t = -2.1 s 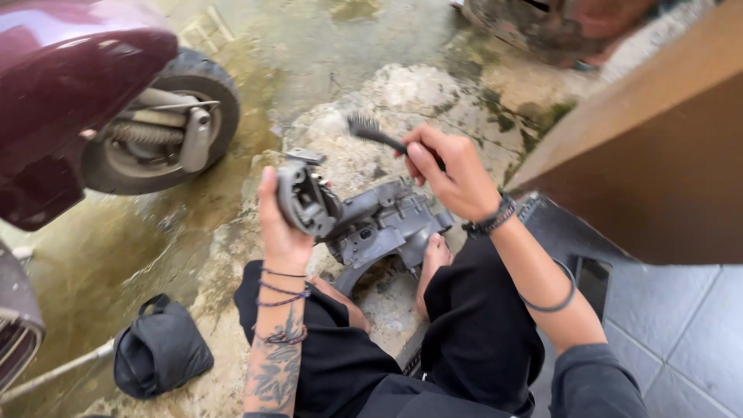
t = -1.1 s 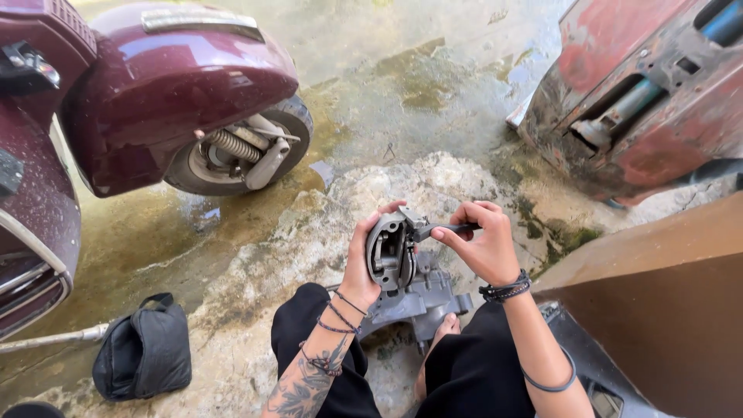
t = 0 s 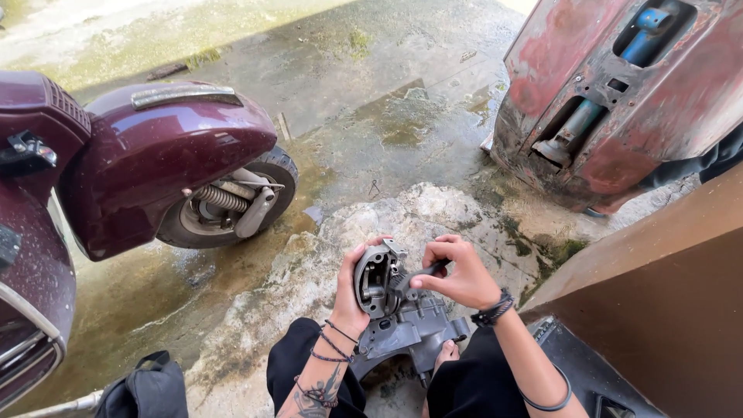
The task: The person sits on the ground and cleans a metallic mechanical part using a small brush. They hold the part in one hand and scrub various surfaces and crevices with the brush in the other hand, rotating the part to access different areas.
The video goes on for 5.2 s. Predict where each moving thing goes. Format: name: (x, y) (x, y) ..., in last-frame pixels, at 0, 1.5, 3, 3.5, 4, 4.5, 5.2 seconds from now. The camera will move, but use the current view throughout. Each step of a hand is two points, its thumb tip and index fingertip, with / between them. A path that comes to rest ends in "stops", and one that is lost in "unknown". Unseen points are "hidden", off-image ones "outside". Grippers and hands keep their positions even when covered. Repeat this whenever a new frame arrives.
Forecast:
small gray metal gear selector housing: (378, 278) (374, 255) (363, 262) (365, 257) (365, 267) stops
small black brush: (427, 273) (437, 251) (411, 284) (415, 288) (430, 246) (407, 284) (406, 289)
left hand: (363, 245)/(387, 235) (361, 229)/(378, 230) (350, 254)/(355, 240) (336, 245)/(353, 233) (343, 250)/(371, 243) (352, 262)/(341, 236) (352, 263)/(339, 241)
right hand: (408, 284)/(429, 276) (420, 256)/(435, 244) (415, 287)/(424, 303) (416, 291)/(428, 309) (431, 246)/(424, 252) (401, 283)/(407, 301) (403, 292)/(403, 304)

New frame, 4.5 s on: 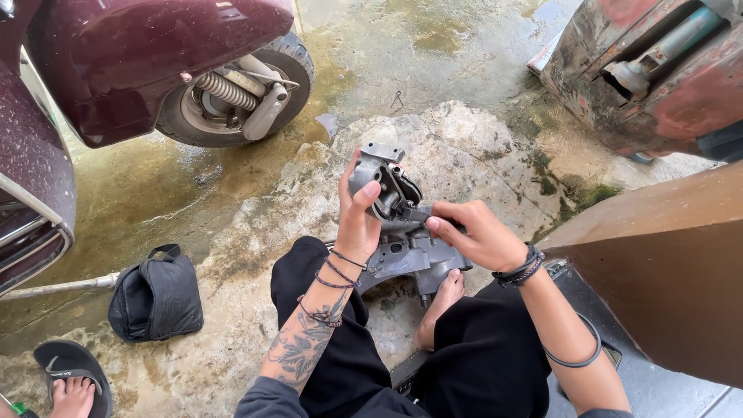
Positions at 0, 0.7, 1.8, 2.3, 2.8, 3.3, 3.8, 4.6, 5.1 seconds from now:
small gray metal gear selector housing: (382, 186) (382, 189) (384, 190) (390, 191) (394, 194) stops
small black brush: (437, 218) (433, 223) (439, 222) (445, 220) (445, 236) (446, 235) (451, 234) (446, 236) (451, 225)
left hand: (375, 186)/(363, 151) (375, 186)/(359, 158) (383, 195)/(373, 154) (406, 204)/(393, 160) (412, 208)/(399, 167) stops
right hand: (430, 217)/(434, 237) (430, 227)/(426, 239) (436, 225)/(432, 236) (436, 225)/(445, 240) (432, 234)/(444, 250) (432, 231)/(449, 250) (439, 232)/(454, 250) (435, 233)/(446, 250) (441, 225)/(452, 245)

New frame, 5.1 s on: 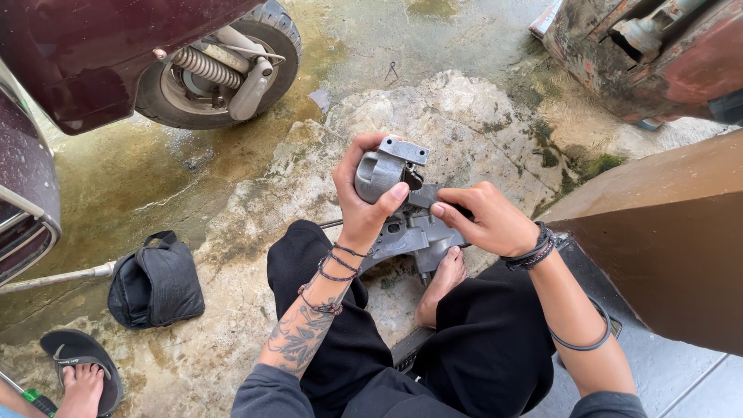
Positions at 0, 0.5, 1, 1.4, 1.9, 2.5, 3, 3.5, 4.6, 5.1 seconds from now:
left hand: (406, 184)/(392, 141) (405, 183)/(392, 142) (407, 183)/(392, 143) (408, 187)/(394, 145) (407, 184)/(391, 143) (403, 179)/(387, 137) (421, 183)/(399, 142) (359, 146)/(377, 135) (393, 152)/(403, 145) (366, 142)/(380, 137)
right hand: (437, 205)/(450, 226) (438, 206)/(451, 225) (436, 206)/(449, 224) (436, 207)/(451, 225) (439, 201)/(453, 216) (429, 201)/(439, 227) (433, 200)/(443, 229) (440, 202)/(433, 188) (438, 195)/(427, 191) (446, 205)/(442, 202)

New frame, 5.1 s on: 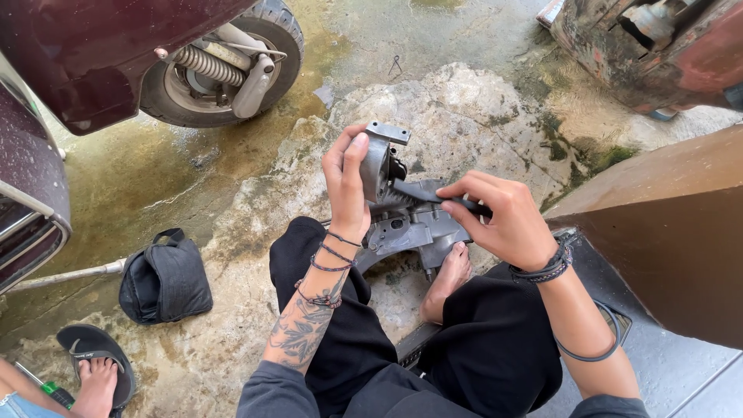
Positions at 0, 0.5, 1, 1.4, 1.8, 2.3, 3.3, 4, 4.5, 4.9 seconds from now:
small gray metal gear selector housing: (378, 165) (375, 162) (383, 162) (402, 172) (397, 166) (386, 163) (390, 185) (376, 171) (392, 156) (383, 155)
small black brush: (441, 200) (434, 192) (434, 197) (442, 197) (449, 190) (482, 157) (451, 191) (505, 153) (487, 153) (467, 181)
left hand: (362, 138)/(377, 133) (366, 136)/(377, 128) (383, 138)/(388, 130) (407, 147)/(413, 144) (394, 139)/(405, 134) (358, 126)/(390, 136) (392, 190)/(412, 157) (337, 125)/(372, 139) (342, 141)/(410, 118) (349, 139)/(392, 103)
right hand: (445, 201)/(441, 197) (438, 204)/(432, 181) (436, 202)/(437, 197) (436, 199)/(440, 193) (442, 189)/(446, 183) (483, 162)/(483, 161) (451, 193)/(446, 191) (486, 166)/(496, 163) (494, 150)/(488, 150) (438, 196)/(453, 182)

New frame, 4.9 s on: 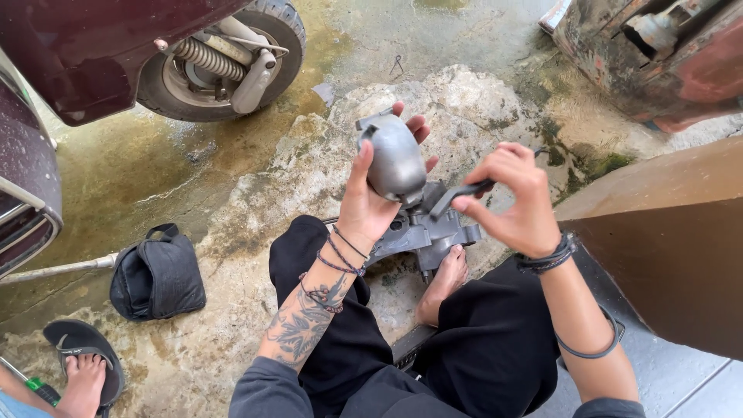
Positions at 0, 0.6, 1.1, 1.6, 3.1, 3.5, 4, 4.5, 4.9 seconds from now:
small gray metal gear selector housing: (392, 158) (390, 167) (383, 161) (394, 170) (411, 175) (401, 173) (395, 170) (405, 174) (419, 187)
small black brush: (476, 187) (482, 184) (442, 196) (464, 184) (484, 192) (488, 189) (478, 196) (476, 200) (488, 197)
left hand: (359, 141)/(402, 106) (359, 152)/(405, 108) (343, 141)/(384, 114) (365, 142)/(402, 123) (397, 150)/(423, 144) (386, 149)/(416, 139) (371, 140)/(409, 127) (388, 154)/(419, 137) (398, 165)/(442, 145)
right hand: (447, 201)/(461, 188) (449, 195)/(473, 187) (440, 196)/(428, 179) (461, 185)/(452, 170) (434, 216)/(447, 193) (441, 209)/(456, 189) (423, 223)/(438, 203) (428, 221)/(441, 200) (450, 209)/(470, 191)

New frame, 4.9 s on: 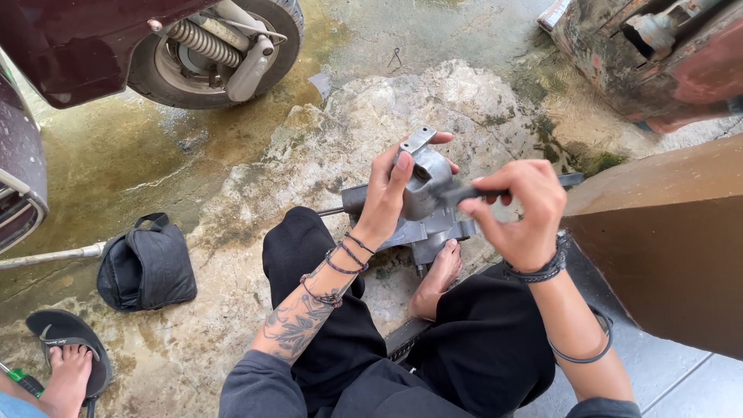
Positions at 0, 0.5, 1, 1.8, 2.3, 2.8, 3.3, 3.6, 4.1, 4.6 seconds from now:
small gray metal gear selector housing: (425, 178) (430, 192) (402, 171) (443, 197) (447, 208) (433, 186) (439, 166) (452, 168) (459, 176) (435, 169)
small black brush: (493, 189) (503, 189) (487, 209) (523, 174) (531, 172) (544, 167) (476, 190) (486, 190) (507, 197) (519, 169)
left hand: (406, 154)/(448, 136) (431, 163)/(461, 156) (382, 132)/(435, 133) (439, 182)/(454, 170) (433, 174)/(463, 181) (415, 138)/(466, 159) (410, 148)/(436, 127) (437, 164)/(444, 133) (449, 176)/(458, 149) (434, 161)/(432, 134)
right hand: (455, 201)/(475, 183) (473, 185)/(489, 182) (440, 216)/(459, 205) (479, 186)/(497, 169) (469, 209)/(500, 176) (553, 187)/(517, 147) (430, 194)/(462, 137) (440, 201)/(470, 132) (455, 217)/(481, 136) (544, 168)/(527, 157)

